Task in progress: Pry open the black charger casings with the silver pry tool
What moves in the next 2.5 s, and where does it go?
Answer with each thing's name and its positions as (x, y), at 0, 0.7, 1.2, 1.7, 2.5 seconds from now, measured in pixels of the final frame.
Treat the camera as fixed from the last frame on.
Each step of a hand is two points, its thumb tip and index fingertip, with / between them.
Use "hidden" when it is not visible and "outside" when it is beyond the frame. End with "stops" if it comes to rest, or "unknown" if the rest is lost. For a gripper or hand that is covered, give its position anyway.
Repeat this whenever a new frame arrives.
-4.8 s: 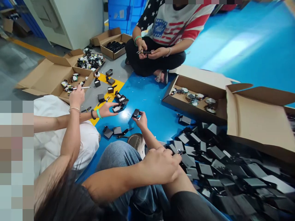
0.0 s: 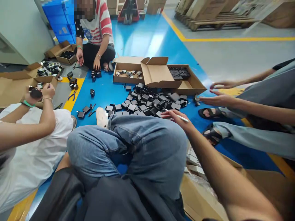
silver pry tool: (181, 117) (130, 110) (128, 111) (106, 110) (106, 105)
bunch of black charger casings: (118, 109) (118, 109) (117, 113) (110, 116) (106, 117)
dark-handled cutting pliers: (92, 110) (92, 110) (92, 122) stops
right hand: (167, 109)/(161, 114) (126, 113)/(126, 109) (122, 110)/(127, 106) (101, 112)/(102, 108) (102, 107)/(102, 102)

